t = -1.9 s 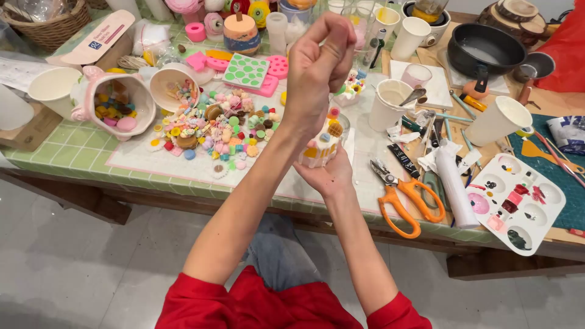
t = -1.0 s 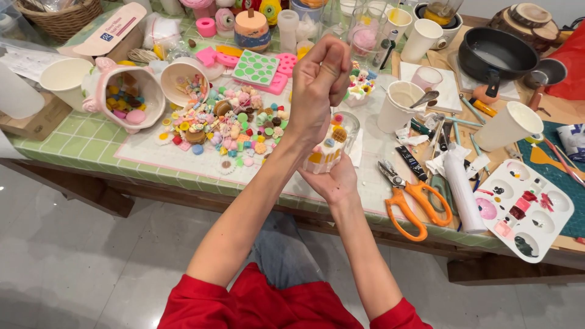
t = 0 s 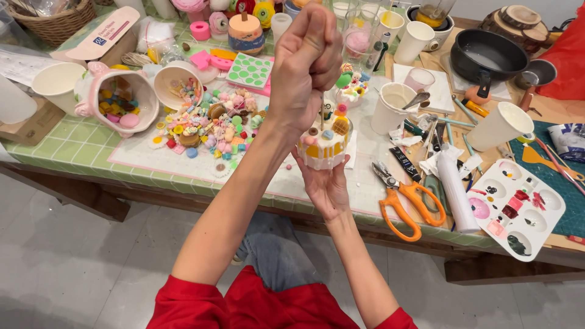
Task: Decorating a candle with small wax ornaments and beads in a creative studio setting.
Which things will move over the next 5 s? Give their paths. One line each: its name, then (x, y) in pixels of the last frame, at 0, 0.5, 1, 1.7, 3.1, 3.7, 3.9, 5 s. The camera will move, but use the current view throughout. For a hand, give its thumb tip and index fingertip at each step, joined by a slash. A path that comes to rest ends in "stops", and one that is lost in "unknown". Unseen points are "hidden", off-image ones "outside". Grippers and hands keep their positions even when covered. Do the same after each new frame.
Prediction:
decorated yellow and white cake candle: (324, 144) (322, 144) (327, 138) (324, 138) (339, 112) (382, 104) (382, 100) (396, 92)
thin wooden skewer: (323, 113) (318, 115) (323, 106) (327, 93) (309, 154) (352, 128) (356, 124) (351, 134)
left hand: (317, 16)/(328, 40) (314, 20)/(324, 49) (338, 42)/(340, 65) (333, 59)/(335, 65) (296, 60)/(298, 32) (341, 140)/(344, 144) (346, 137)/(347, 139) (328, 158)/(331, 161)
right hand: (347, 157)/(315, 136) (345, 154)/(315, 134) (349, 151)/(319, 128) (350, 154)/(315, 132) (351, 135)/(332, 105) (398, 126)/(363, 99) (392, 121)/(367, 100) (391, 112)/(385, 93)

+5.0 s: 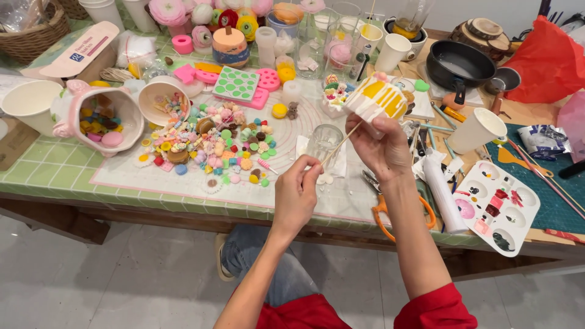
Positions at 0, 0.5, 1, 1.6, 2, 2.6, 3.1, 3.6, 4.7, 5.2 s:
decorated yellow and white cake candle: (379, 101) (371, 86) (360, 137) (350, 174) (351, 175) (349, 174) (352, 171) (357, 170) (360, 162) (364, 155)
thin wooden skewer: (342, 143) (321, 146) (240, 120) (258, 128) stops
left hand: (318, 167)/(321, 170) (284, 187)/(287, 191) (225, 148)/(220, 149) (327, 162)/(340, 156) (329, 167)/(344, 163) (321, 170)/(344, 166) (317, 140)/(305, 132) (331, 167)/(342, 162) (322, 167)/(344, 155) (326, 179)/(349, 156)
right hand: (376, 120)/(369, 101) (367, 106)/(360, 82) (349, 161)/(349, 130) (331, 196)/(344, 158) (330, 196)/(344, 157) (330, 196)/(343, 156) (334, 194)/(346, 158) (335, 192)/(354, 149) (338, 179)/(364, 141) (339, 171)/(368, 138)

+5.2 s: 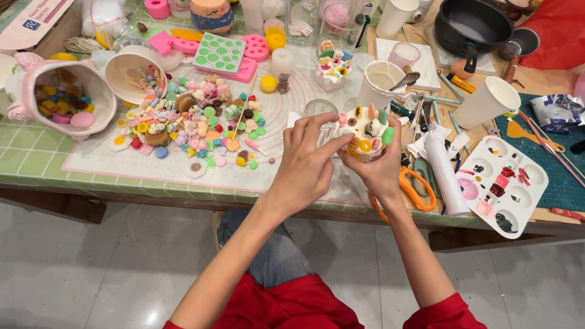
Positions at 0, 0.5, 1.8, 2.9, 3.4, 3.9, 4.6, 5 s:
decorated yellow and white cake candle: (367, 134) (369, 129) (379, 106) (318, 91) (325, 89) (328, 91) stops
left hand: (325, 163)/(350, 138) (326, 150)/(341, 133) (302, 119)/(298, 98) (326, 112)/(288, 58) (334, 114)/(295, 52) (339, 114)/(297, 51) (332, 119)/(295, 56) (330, 122)/(306, 55)
right hand: (339, 152)/(372, 116) (344, 143)/(383, 110) (353, 131)/(362, 105) (357, 87)/(343, 77) (352, 98)/(341, 78) (352, 96)/(341, 77) (370, 98)/(362, 81) (358, 115)/(356, 92)

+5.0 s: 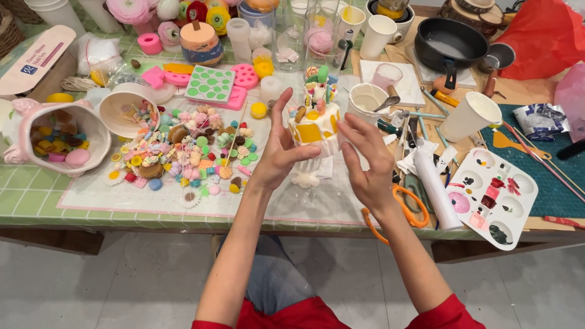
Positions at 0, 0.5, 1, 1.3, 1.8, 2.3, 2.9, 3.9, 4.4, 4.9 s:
decorated yellow and white cake candle: (314, 125) (309, 124) (304, 136) (306, 126) (308, 116) (311, 120) (313, 120) (316, 122) (310, 125) (310, 125)
left hand: (317, 153)/(291, 89) (308, 149)/(285, 90) (287, 159)/(295, 96) (305, 152)/(282, 88) (327, 132)/(268, 97) (335, 138)/(281, 110) (323, 146)/(279, 102) (322, 147)/(277, 106) (255, 156)/(219, 129) (244, 177)/(223, 151)
right hand: (344, 144)/(340, 123) (350, 151)/(345, 136) (338, 165)/(340, 135) (345, 153)/(346, 124) (351, 127)/(335, 115) (348, 128)/(333, 116) (348, 123)/(333, 112) (349, 123)/(336, 107) (343, 169)/(342, 155) (319, 196)/(317, 187)

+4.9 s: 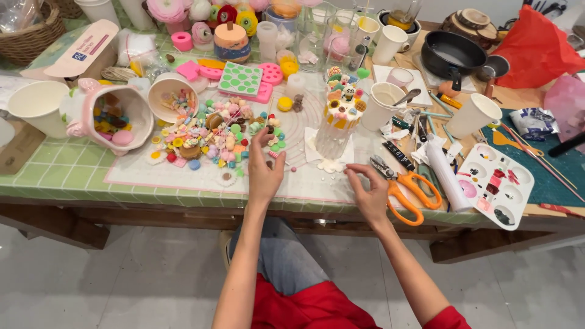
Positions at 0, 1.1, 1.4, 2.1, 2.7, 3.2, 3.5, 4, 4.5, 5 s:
left hand: (284, 154)/(267, 128) (287, 161)/(272, 135) (286, 160)/(272, 136) (325, 114)/(336, 88) (339, 109)/(351, 86) (336, 106)/(350, 78) (305, 115)/(303, 106) (198, 86)/(185, 84) (140, 37)/(138, 30) (260, 66)/(261, 54)
right hand: (350, 173)/(348, 166) (357, 172)/(354, 167) (358, 170)/(354, 167) (358, 170)/(355, 167) (359, 169)/(353, 166) (358, 171)/(353, 168) (340, 158)/(337, 158) (274, 134)/(268, 129) (261, 152)/(254, 139) (461, 168)/(461, 159)

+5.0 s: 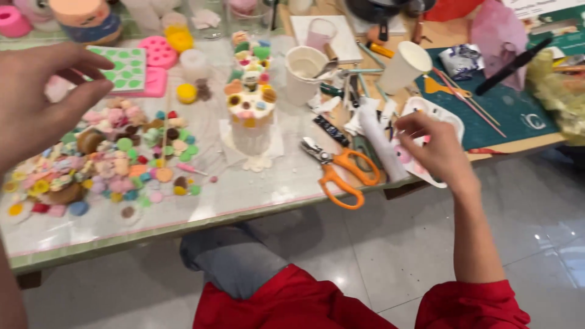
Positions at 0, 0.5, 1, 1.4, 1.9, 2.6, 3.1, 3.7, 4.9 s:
orange-handled scissors: (341, 169) (341, 169) (342, 168) (436, 122) (459, 96) (471, 96) (471, 96) hidden hidden
small black scissors: (352, 91) (352, 91) (352, 91) (352, 91) (352, 91) (352, 91) (352, 91) (405, 67) (13, 29)
left hand: (109, 86)/(105, 66) (126, 53)/(118, 39) (252, 147)/(250, 127) (69, 128)/(65, 105) (255, 178)/(258, 157) (273, 179)/(275, 163) (265, 182)/(265, 166) (145, 182)/(145, 162) outside
right hand: (396, 142)/(395, 131) (366, 168)/(369, 154) (348, 187)/(345, 148) (435, 133)/(433, 104) (455, 107)/(475, 86) (391, 88)/(389, 85) (381, 113)/(383, 108) (403, 77)/(418, 62) outside/(2, 41)

